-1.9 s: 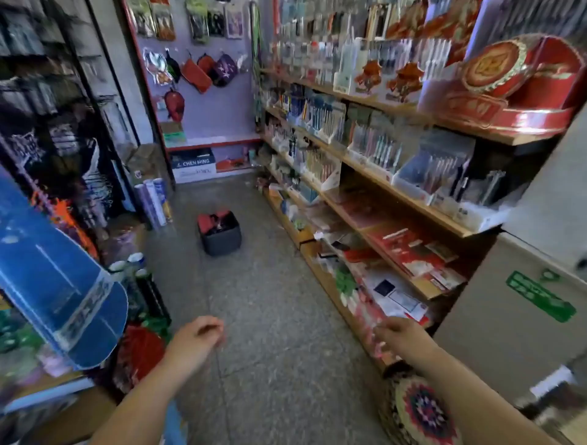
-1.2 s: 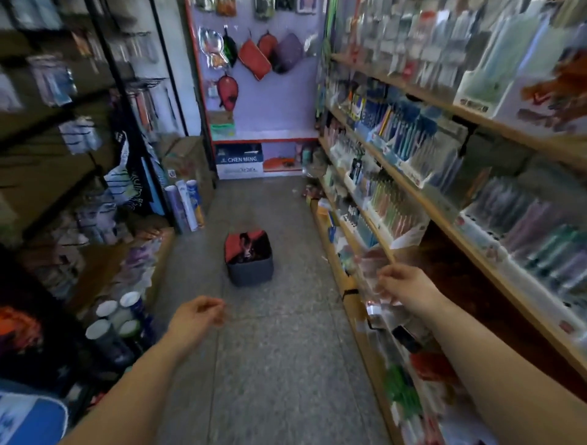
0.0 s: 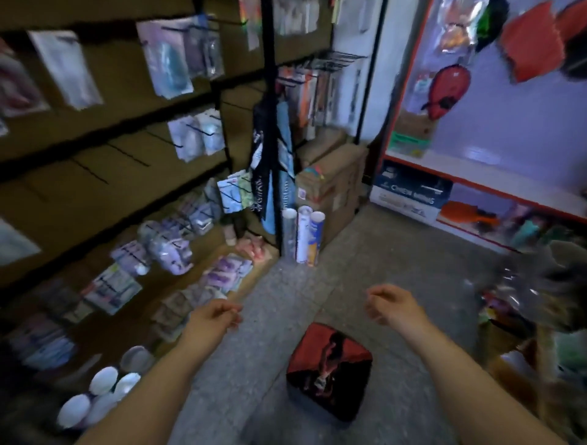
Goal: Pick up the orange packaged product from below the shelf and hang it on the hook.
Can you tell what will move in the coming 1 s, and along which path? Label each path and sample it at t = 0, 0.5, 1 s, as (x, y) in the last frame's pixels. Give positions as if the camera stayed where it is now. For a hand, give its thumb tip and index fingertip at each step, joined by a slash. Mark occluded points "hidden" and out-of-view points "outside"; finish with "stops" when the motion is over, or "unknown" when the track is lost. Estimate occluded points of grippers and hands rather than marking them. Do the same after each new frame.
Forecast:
left hand: (233, 311)/(242, 310) (157, 220)/(162, 221) (145, 206)/(149, 201)
right hand: (369, 299)/(363, 298) (241, 217)/(234, 218) (210, 185)/(206, 185)

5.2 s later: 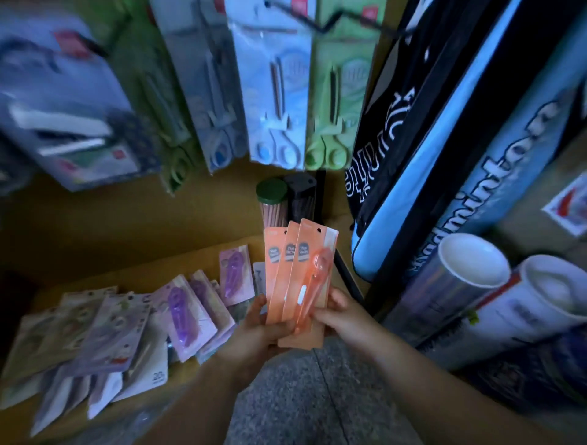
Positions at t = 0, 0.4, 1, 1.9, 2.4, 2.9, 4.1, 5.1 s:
orange correction tape pack: (290, 273) (213, 274) hidden hidden hidden hidden hidden hidden
orange correction tape pack: (274, 272) (143, 278) hidden hidden hidden hidden hidden hidden
right hand: (303, 308)/(302, 292) (248, 392)/(248, 329) unknown

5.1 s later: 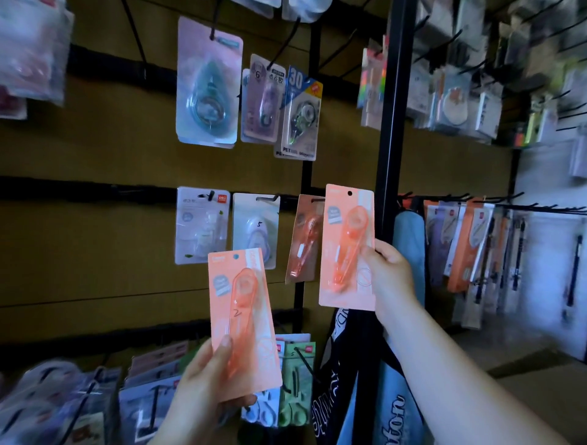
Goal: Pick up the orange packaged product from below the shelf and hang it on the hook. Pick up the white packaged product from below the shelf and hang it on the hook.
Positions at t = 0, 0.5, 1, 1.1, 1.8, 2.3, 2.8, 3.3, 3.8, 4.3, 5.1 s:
orange correction tape pack: (348, 248) (341, 253) hidden hidden hidden (301, 237) stops
orange correction tape pack: (243, 323) hidden hidden hidden hidden (290, 294) (347, 250) (341, 249) (339, 245) (335, 252) (316, 239)

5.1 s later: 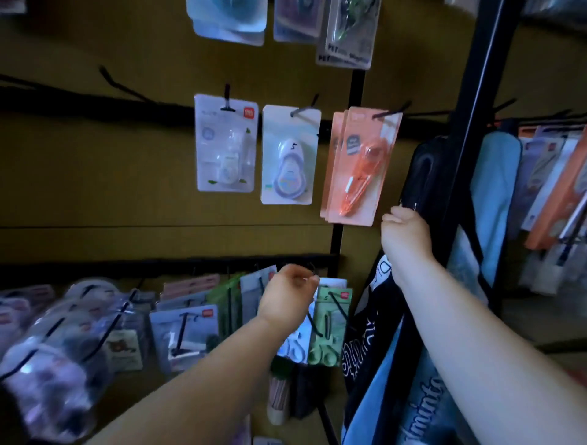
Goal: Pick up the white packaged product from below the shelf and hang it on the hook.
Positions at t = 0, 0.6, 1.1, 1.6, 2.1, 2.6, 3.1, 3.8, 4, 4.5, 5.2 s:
white correction tape pack: hidden outside outside outside outside outside (241, 421) (259, 171) (171, 150) (116, 145) (93, 138)
left hand: (314, 274)/(317, 280) outside outside outside outside outside (222, 441)/outside (250, 203)/(225, 132) (153, 185)/(120, 108) (96, 176)/(58, 108) (49, 140)/(32, 81)
right hand: (387, 221)/(388, 202) outside outside outside outside outside/(280, 424) (241, 438)/(266, 382) (272, 167)/(294, 136) (186, 149)/(212, 121) (121, 138)/(146, 107) (90, 102)/(122, 88)

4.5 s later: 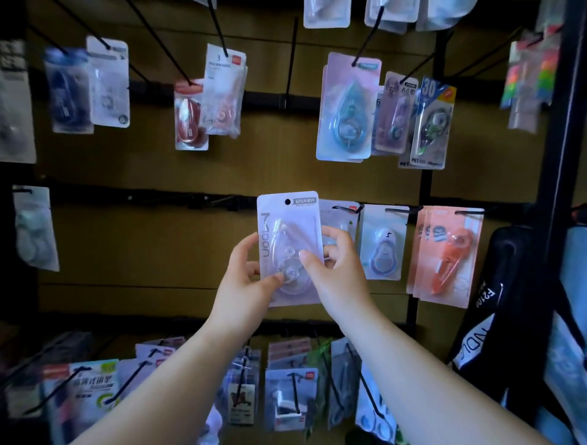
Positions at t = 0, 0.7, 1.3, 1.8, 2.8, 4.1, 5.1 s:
white correction tape pack: (291, 248) (283, 246) (282, 244) (278, 243) (287, 243) (280, 235) hidden
left hand: (285, 270)/(270, 230) (269, 251)/(257, 215) (272, 248)/(257, 211) (267, 249)/(252, 214) (280, 256)/(262, 218) (271, 258)/(257, 229) outside
right hand: (300, 246)/(309, 223) (294, 230)/(310, 220) (297, 236)/(304, 225) (290, 231)/(304, 223) (301, 240)/(307, 222) (289, 243)/(299, 231) outside

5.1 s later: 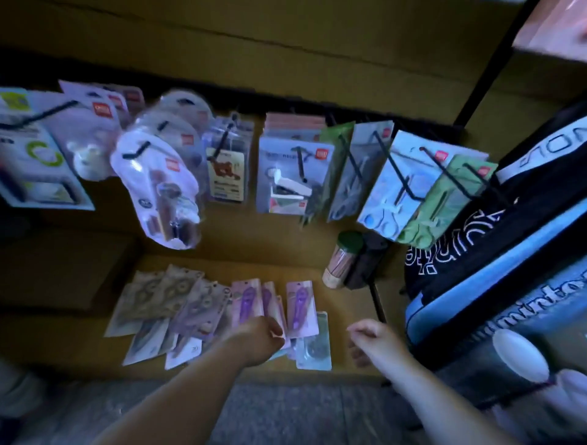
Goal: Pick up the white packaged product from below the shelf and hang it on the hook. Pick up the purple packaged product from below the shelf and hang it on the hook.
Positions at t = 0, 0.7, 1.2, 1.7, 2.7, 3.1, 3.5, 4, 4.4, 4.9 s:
purple correction tape pack: (301, 308) (300, 311) (297, 301) (264, 308) (279, 299) (259, 344) (242, 221) outside outside hidden
purple correction tape pack: (247, 303) (248, 308) (250, 309) (243, 301) (252, 289) (196, 360) (72, 273) outside outside hidden
left hand: (284, 332)/(282, 327) (252, 325)/(234, 309) (253, 327)/(240, 310) (242, 320)/(253, 314) (274, 310)/(266, 301) (242, 416)/(244, 372) unknown
right hand: (348, 334)/(341, 336) (305, 315)/(313, 310) (307, 317)/(300, 313) (263, 315)/(273, 306) (273, 323)/(268, 313) (256, 394)/(240, 382) (225, 325)/(197, 254) unknown

